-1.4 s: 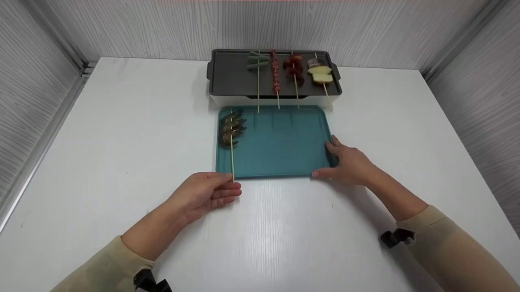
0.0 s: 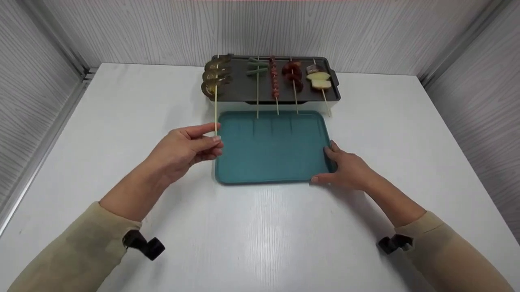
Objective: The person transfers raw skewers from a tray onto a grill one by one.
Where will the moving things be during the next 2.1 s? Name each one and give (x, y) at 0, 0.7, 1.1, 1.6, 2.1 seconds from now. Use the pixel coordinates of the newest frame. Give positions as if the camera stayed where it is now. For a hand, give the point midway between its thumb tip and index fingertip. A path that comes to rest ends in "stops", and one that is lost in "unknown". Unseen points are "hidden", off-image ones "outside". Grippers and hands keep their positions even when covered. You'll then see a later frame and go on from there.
shrimp skewer: (216, 84) (223, 74) (224, 76) stops
left hand: (217, 130) (224, 106) (225, 104) (221, 106) (220, 133)

